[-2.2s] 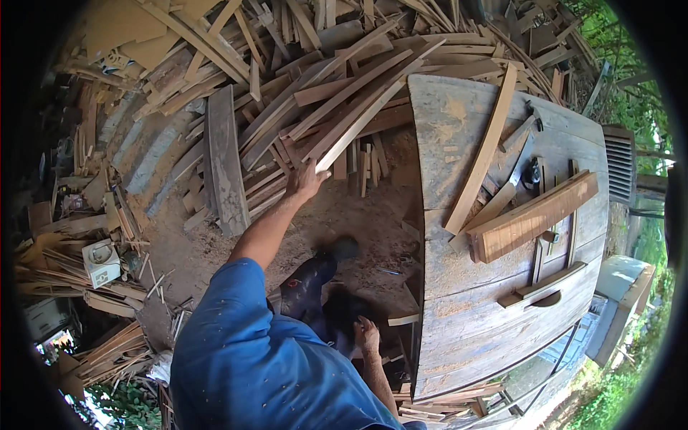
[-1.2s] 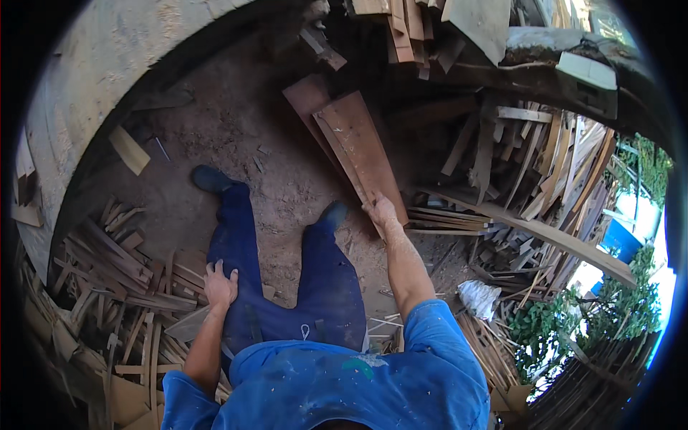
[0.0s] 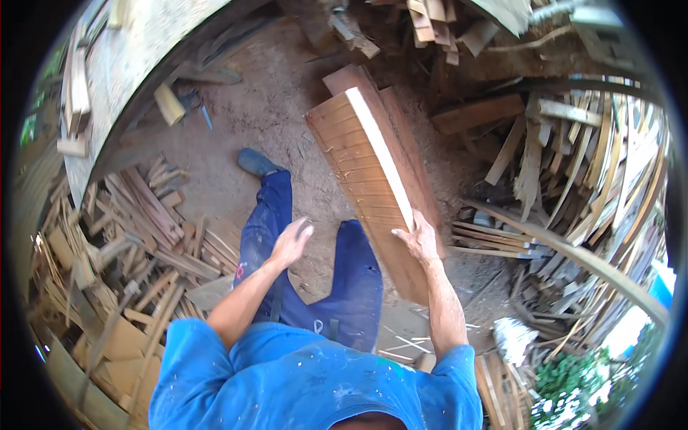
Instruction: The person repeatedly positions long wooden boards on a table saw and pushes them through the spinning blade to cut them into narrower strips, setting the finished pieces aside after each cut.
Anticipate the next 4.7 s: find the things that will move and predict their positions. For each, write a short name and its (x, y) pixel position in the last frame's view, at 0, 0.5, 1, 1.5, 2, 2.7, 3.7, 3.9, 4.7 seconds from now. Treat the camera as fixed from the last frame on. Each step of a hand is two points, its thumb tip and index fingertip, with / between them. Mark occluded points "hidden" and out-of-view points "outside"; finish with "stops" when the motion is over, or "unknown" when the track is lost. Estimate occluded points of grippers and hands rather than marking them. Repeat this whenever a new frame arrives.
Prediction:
wide reddish-brown board with a rough edge: (371, 188) (383, 200) (188, 182) (149, 54) (171, 63) outside (154, 45) (154, 47) (157, 37)
left hand: (311, 228)/(305, 216) (370, 257)/(352, 201) (159, 209)/(142, 148) (154, 138)/(164, 150) (172, 126)/(190, 140) (228, 154)/(199, 53) (153, 89)/(129, 80) (163, 38)/(147, 27) (164, 29)/(150, 20)
right hand: (397, 233)/(409, 215) (424, 221)/(395, 223) (211, 207)/(191, 129) (148, 136)/(127, 100) (227, 161)/(249, 110) (255, 136)/(247, 130) (207, 124)/(233, 80) (195, 123)/(220, 81) (192, 106)/(214, 65)

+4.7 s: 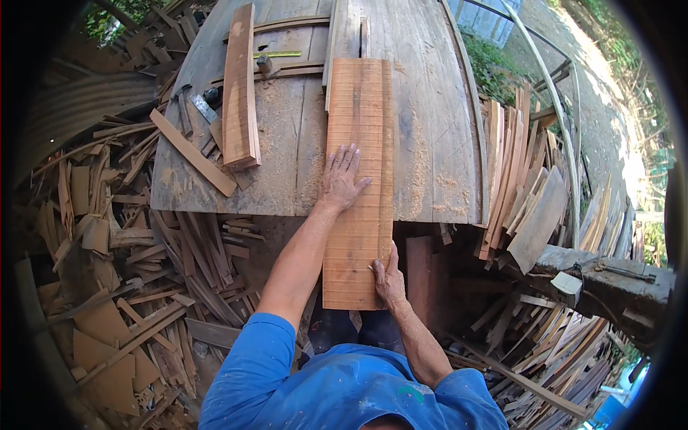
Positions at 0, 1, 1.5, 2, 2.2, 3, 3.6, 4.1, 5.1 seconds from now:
wide reddish-brown board with a rough edge: (359, 177) (359, 163) (356, 155) (357, 145) (357, 143) (357, 138) (356, 140) (357, 133) (357, 109)
left hand: (369, 178)/(355, 149) (362, 208)/(345, 176) (335, 286)/(336, 241) unknown
right hand: (376, 262)/(395, 242) (377, 245)/(396, 227) (374, 234)/(392, 218) (372, 223)/(390, 208) (372, 220)/(391, 204) (367, 172)/(381, 151) (367, 162)/(382, 142) (367, 152)/(381, 134) (369, 124)/(381, 109)

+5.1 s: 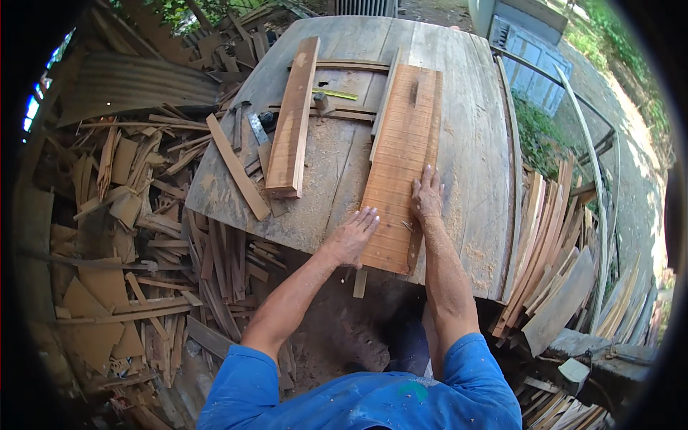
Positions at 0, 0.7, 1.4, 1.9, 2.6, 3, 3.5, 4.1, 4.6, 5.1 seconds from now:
wide reddish-brown board with a rough edge: (405, 163) (410, 146) (416, 129) (420, 113) (420, 102) (417, 95) (418, 84) (420, 73) (422, 65) (424, 64)
left hand: (357, 265)/(376, 217) (369, 242)/(385, 192) (377, 208)/(387, 179) (384, 184)/(390, 160) (392, 163)/(397, 145) (391, 171)/(401, 134) (391, 154)/(401, 119) (395, 135)/(404, 103) (398, 123)/(407, 92) (398, 116)/(408, 84)
right hand: (415, 181)/(430, 167) (424, 158)/(436, 144) (427, 147)/(439, 135) (429, 134)/(442, 123) (429, 166)/(441, 155) (431, 156)/(441, 145) (433, 142)/(442, 132) (438, 125)/(448, 115) (437, 109)/(446, 102) (439, 103)/(444, 97)

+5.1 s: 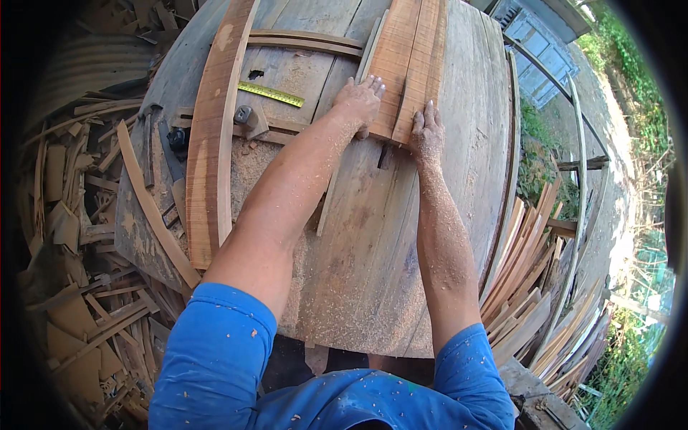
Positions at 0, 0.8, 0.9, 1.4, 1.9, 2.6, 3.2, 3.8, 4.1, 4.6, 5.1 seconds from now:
wide reddish-brown board with a rough edge: (411, 56) (425, 60) (428, 62) (438, 59) (434, 54) (442, 66) (452, 87) (418, 270) (367, 304) (325, 302) (332, 280)
narrow straight-edged reddish-brown plank: hidden (391, 40) (395, 36) (390, 15) (379, 15) (303, 75) (311, 90) (305, 89) stops
left hand: (358, 132)/(381, 84) (359, 104)/(383, 62) (362, 98)/(385, 57) (374, 51)/(386, 29) (404, 29)/(376, 6) (319, 92)/(293, 73) (297, 209)/(274, 178) (372, 356)/(363, 321) (332, 392)/(317, 368) (317, 384)/(292, 358) (323, 374)/(297, 346)
right hand: (420, 115)/(428, 104) (408, 156)/(424, 130) (410, 157)/(424, 130) (432, 157)/(447, 134) (427, 159)/(440, 132) (432, 151)/(450, 131) (443, 162)/(457, 143) (401, 342)/(424, 329) (355, 326)/(386, 309) (321, 308)/(348, 286) (329, 288)/(355, 263)

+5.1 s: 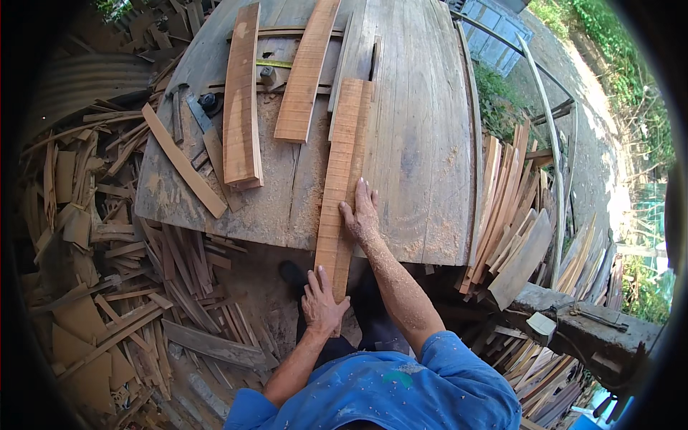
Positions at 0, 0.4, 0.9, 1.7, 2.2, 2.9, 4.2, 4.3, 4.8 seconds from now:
wide reddish-brown board with a rough edge: (344, 193) (344, 180) (340, 170) (339, 158) (340, 149) (341, 144) (349, 116) (351, 113) (353, 105)
left hand: (347, 302)/(319, 268) (349, 289)/(320, 255) (326, 327)/(325, 285) (319, 291)/(327, 250) (315, 284)/(325, 237) (313, 274)/(324, 224) (329, 232)/(338, 182) (331, 230)/(339, 178) unknown
right hand: (342, 205)/(361, 180) (343, 190)/(362, 168) unknown

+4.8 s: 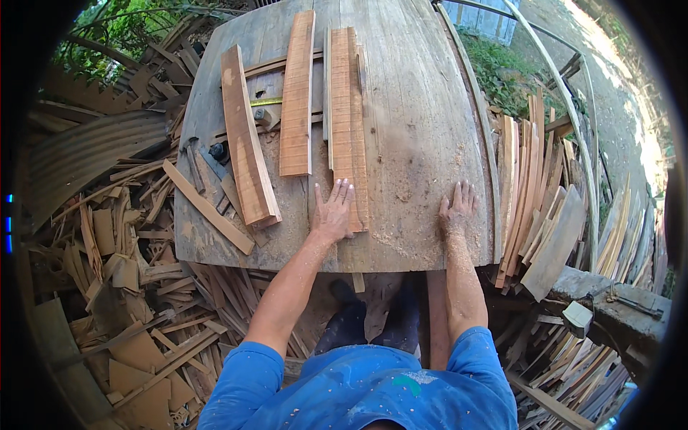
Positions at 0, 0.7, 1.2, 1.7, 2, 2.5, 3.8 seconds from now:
wide reddish-brown board with a rough edge: (348, 126) (349, 115) (348, 108) (347, 100) (346, 96) (346, 84) (345, 62)
right hand: (446, 199)/(460, 183) (448, 200)/(462, 183) (448, 200)/(462, 183) (449, 201)/(462, 184) (449, 201)/(462, 184) (450, 195)/(463, 178) (440, 132)/(449, 121)

